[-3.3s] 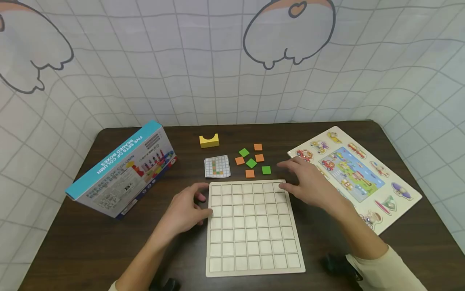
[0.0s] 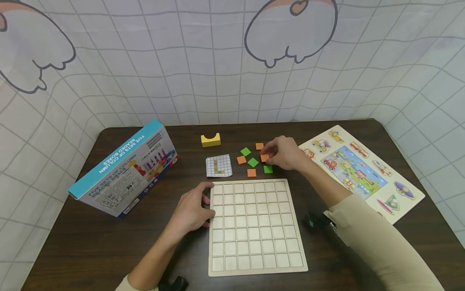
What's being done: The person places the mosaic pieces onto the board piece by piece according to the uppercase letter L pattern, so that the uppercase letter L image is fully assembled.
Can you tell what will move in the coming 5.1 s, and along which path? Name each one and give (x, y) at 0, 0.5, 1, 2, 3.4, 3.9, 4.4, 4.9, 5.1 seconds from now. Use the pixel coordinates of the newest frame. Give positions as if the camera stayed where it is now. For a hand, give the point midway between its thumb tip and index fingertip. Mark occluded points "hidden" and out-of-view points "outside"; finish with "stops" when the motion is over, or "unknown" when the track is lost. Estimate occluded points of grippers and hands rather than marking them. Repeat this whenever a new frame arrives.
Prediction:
orange square tile: (264, 158) (263, 162) (261, 168) (253, 182) (239, 197) stops
right hand: (262, 158) (261, 162) (258, 168) (251, 182) (239, 197) (238, 197) (239, 197) (242, 190) (245, 186)

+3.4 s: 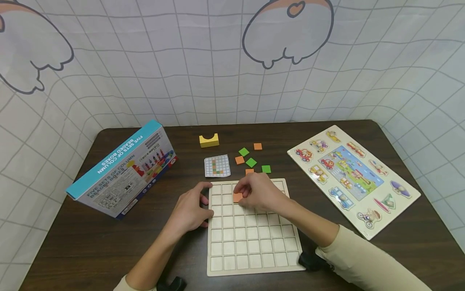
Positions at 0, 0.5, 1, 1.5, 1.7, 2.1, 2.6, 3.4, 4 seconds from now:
right hand: (237, 197) (237, 197) (237, 197) (240, 190) (244, 186) (252, 178) (263, 168) stops

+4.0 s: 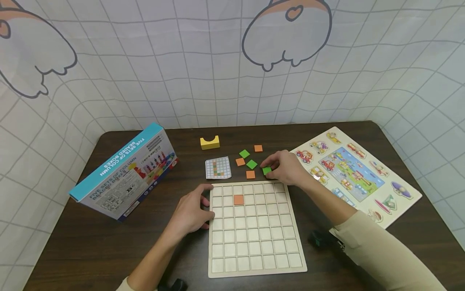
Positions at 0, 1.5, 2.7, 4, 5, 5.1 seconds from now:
green square tile: (267, 171) (246, 196) (240, 210) stops
right hand: (262, 171) (243, 195) (239, 209) (239, 205) (250, 176) (250, 175)

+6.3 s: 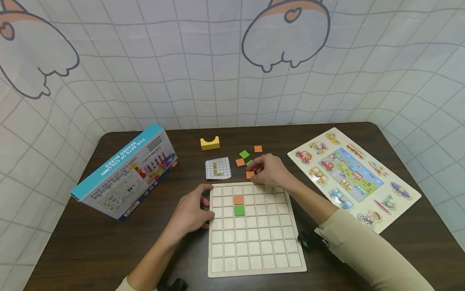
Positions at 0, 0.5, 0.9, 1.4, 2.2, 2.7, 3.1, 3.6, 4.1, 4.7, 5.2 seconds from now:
orange square tile: (250, 175) (250, 174) (250, 174) (250, 174) (252, 185) (247, 197) (245, 205) (242, 215) (240, 220) stops
right hand: (248, 174) (247, 174) (248, 174) (248, 175) (248, 185) (245, 196) (243, 205) (240, 214) (240, 219) stops

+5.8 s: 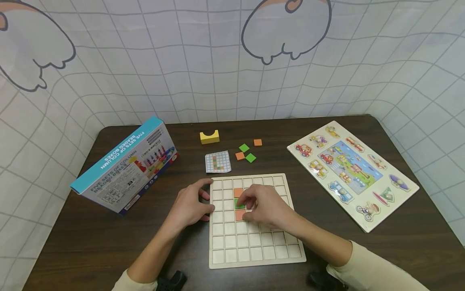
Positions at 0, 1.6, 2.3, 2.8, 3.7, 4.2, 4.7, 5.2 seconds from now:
green square tile: (251, 158) (251, 158) (250, 158) (251, 158) (253, 158) (256, 158) (256, 162) (255, 169)
right hand: (240, 210) (253, 161) (249, 158) (248, 158) (251, 158) (253, 158) (254, 162) (253, 169)

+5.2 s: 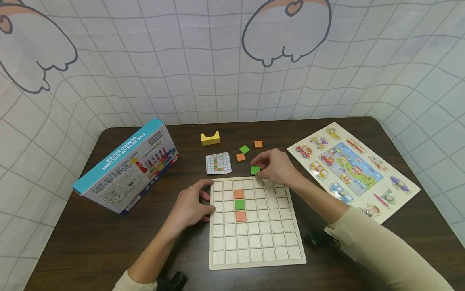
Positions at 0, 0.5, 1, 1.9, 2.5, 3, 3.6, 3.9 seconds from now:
green square tile: (256, 170) (254, 181) (252, 190) (247, 209) (244, 222) (242, 226) stops
right hand: (253, 170) (251, 180) (250, 190) (245, 209) (242, 220) (240, 224) stops

